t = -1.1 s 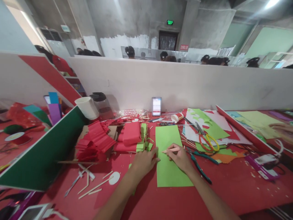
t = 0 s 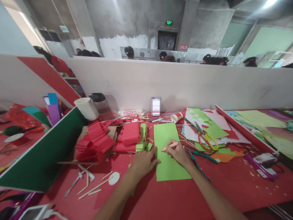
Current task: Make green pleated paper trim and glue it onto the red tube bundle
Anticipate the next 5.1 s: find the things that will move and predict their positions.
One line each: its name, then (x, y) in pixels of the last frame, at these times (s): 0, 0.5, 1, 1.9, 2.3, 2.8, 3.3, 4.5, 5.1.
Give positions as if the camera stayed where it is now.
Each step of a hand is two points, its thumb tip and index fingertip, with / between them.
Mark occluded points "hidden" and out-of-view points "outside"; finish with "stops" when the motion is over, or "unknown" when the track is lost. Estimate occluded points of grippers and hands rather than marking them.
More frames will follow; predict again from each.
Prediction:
light green paper sheet: (169, 150) (169, 150) (168, 150) (167, 148) (167, 148) (167, 143) stops
pale pink pen: (170, 146) (170, 150) (170, 152) (170, 153) (170, 155) (170, 149) (169, 151) (171, 154) (171, 157)
left hand: (158, 161)/(156, 149) (158, 161)/(156, 148) (155, 158)/(155, 149) stops
right hand: (166, 147)/(168, 150) (167, 151)/(168, 153) (167, 153)/(168, 156) (167, 154)/(168, 158) (167, 157)/(168, 160) (166, 150)/(168, 154) (166, 152)/(168, 155) (166, 155)/(169, 159) (167, 159)/(168, 162)

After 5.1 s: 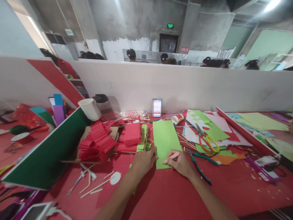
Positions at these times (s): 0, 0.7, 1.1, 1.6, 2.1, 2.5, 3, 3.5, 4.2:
light green paper sheet: (167, 144) (167, 143) (166, 144) (168, 144) (168, 144) (168, 144) (168, 144) (168, 146) (173, 145)
pale pink pen: (171, 158) (173, 155) (172, 140) (172, 142) (169, 145) (164, 147) hidden hidden (157, 166)
left hand: (156, 158)/(155, 148) (156, 158)/(155, 148) (158, 154)/(157, 150) (158, 150)/(160, 145) (161, 152)/(164, 148) (158, 149)/(160, 152) (148, 154)/(154, 147) (152, 155)/(153, 153) (158, 148)/(149, 130)
right hand: (168, 160)/(169, 163) (170, 155)/(171, 158) (169, 140)/(169, 140) (171, 141)/(171, 143) (166, 146)/(165, 149) (165, 145)/(165, 144) (175, 142)/(174, 138) (175, 139)/(172, 138) (184, 124)/(177, 131)

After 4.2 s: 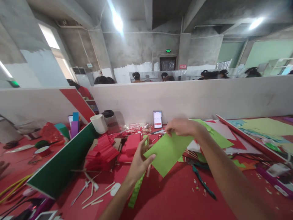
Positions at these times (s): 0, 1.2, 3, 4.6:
light green paper sheet: (168, 151) (144, 134) hidden hidden
scissors with red and yellow handles: (206, 147) (206, 147) (168, 152) (163, 157)
left hand: (154, 154)/(147, 138) (151, 151)/(152, 155) unknown
right hand: (178, 131)/(172, 138) (180, 144)/(178, 142) (167, 152)/(164, 150) (160, 158)/(158, 155)

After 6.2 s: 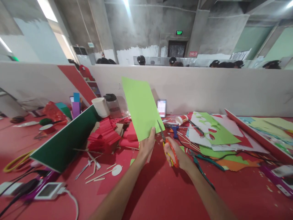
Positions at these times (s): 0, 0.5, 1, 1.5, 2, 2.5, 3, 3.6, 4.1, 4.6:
light green paper sheet: (143, 109) (143, 109) (143, 110) (147, 111) (147, 111) (147, 111) (149, 112) stops
left hand: (154, 129)/(157, 132) (154, 129)/(156, 132) (153, 129)/(156, 132) (156, 129)/(157, 129) (156, 129)/(159, 132) (157, 130)/(160, 134) (158, 131)/(162, 137) (160, 132)/(163, 137) (160, 132)/(164, 139) (161, 132)/(163, 134)
right hand: (164, 145)/(161, 143) (165, 144)/(161, 145) (163, 143)/(161, 144) (165, 143)/(162, 146) (164, 142)/(161, 142) (163, 143)/(162, 144) (165, 142)/(167, 139) (166, 142)/(174, 128) stops

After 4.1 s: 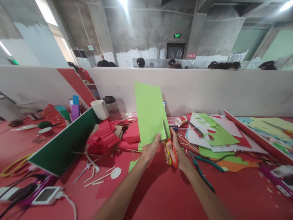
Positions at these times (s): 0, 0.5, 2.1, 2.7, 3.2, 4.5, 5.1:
light green paper sheet: (151, 114) (150, 114) (152, 117) (151, 132) (149, 122) hidden (146, 126)
scissors with red and yellow handles: (169, 145) (169, 145) (172, 142) (178, 144) (177, 142) (172, 147) (171, 146)
left hand: (160, 134)/(163, 140) (160, 134)/(162, 135) (161, 139)/(159, 140) (141, 124)/(148, 125) (149, 129)/(149, 125) unknown
right hand: (166, 143)/(173, 129) (165, 143)/(171, 129) (170, 139)/(170, 129) (178, 148)/(172, 138) (175, 144)/(171, 136) (170, 145)/(165, 145) (167, 147)/(165, 142)

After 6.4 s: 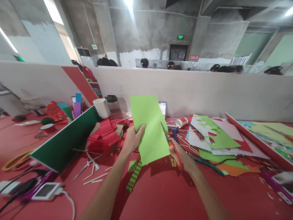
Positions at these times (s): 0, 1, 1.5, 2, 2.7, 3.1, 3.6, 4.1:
light green paper sheet: (149, 128) (148, 128) (150, 129) (152, 130) (152, 130) (152, 131) (155, 133) (155, 133)
left hand: (145, 127)/(146, 126) (144, 126)/(145, 126) (145, 127)/(146, 127) (147, 128)/(148, 130) (147, 128)/(148, 129) (147, 128)/(148, 130) (150, 130)/(149, 135) (150, 130)/(148, 136)

